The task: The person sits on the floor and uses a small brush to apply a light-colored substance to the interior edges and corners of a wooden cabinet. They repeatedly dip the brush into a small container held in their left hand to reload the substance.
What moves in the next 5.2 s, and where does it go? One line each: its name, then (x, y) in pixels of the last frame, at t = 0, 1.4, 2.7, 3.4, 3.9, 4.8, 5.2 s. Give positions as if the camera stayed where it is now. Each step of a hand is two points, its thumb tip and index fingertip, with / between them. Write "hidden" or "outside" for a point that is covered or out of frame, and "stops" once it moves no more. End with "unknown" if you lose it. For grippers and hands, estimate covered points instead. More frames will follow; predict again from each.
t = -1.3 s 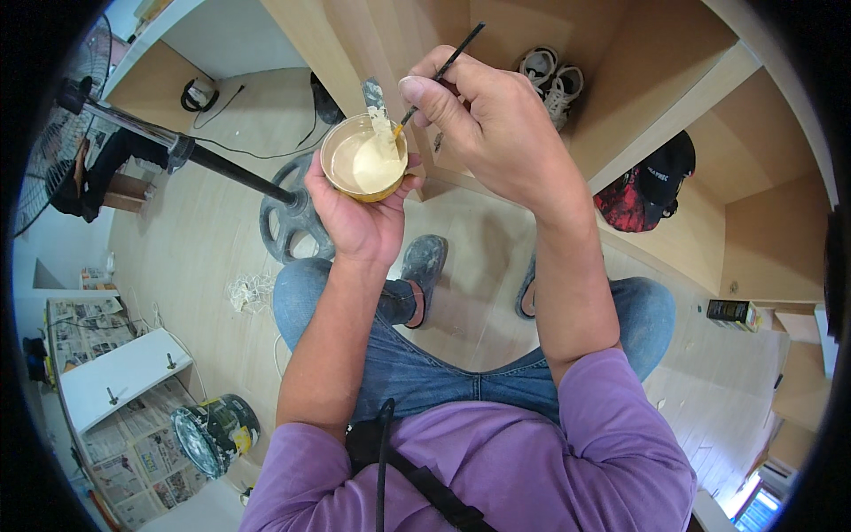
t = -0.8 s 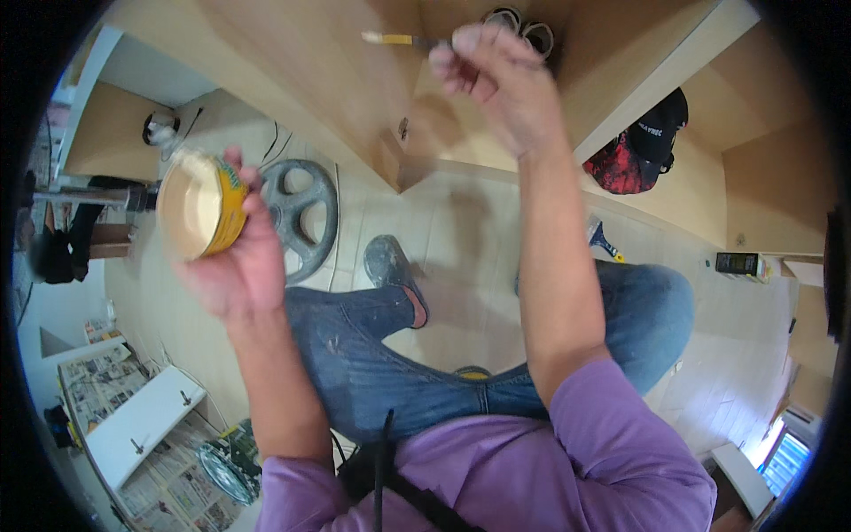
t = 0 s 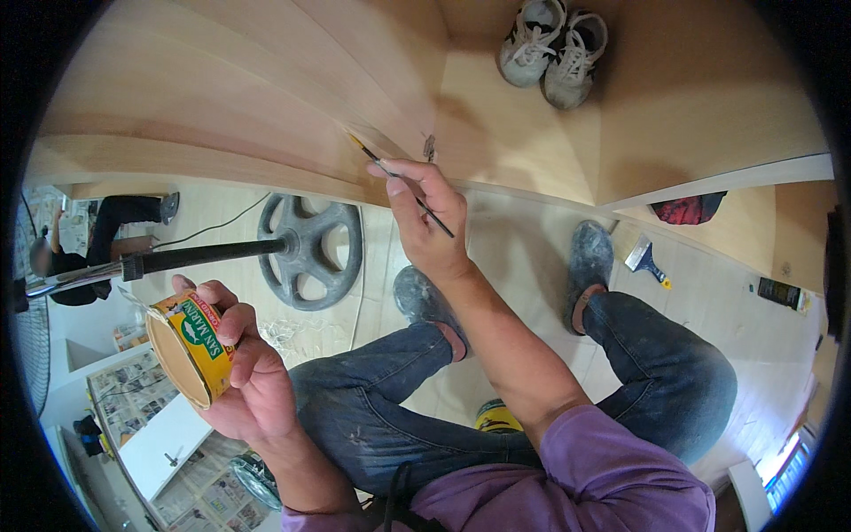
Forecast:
thin black-handled paintbrush: (400, 184) (401, 183) (373, 169) (386, 177) (375, 175) (399, 185) (408, 194)
right hand: (392, 182)/(386, 165) (396, 181)/(394, 168) (374, 162)/(365, 151) (378, 176)/(377, 160) (370, 174)/(368, 158) (390, 181)/(390, 173) (403, 189)/(404, 184)

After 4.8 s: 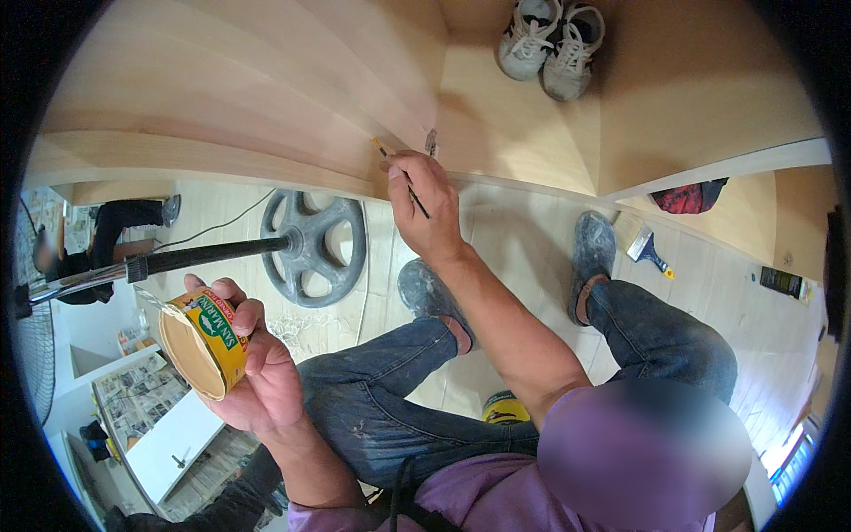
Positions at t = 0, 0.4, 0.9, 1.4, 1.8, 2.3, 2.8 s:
small yellow tin can of filler: (203, 342) (202, 341) (205, 337) (212, 323) (226, 303) (234, 286) hidden
thin black-handled paintbrush: (403, 178) (412, 187) (409, 181) (436, 146) (306, 220) (214, 460) (225, 420)
left hand: (182, 346)/(193, 271) (181, 345)/(192, 270) (183, 344)/(194, 267) (178, 335)/(200, 257) (190, 315)/(207, 260) (199, 329)/(214, 260) (204, 319)/(223, 242)
right hand: (395, 174)/(394, 167) (407, 182)/(408, 178) (400, 176)/(401, 168) (435, 137)/(427, 129) (206, 316)/(175, 239) (219, 470)/(218, 457) (232, 435)/(226, 414)

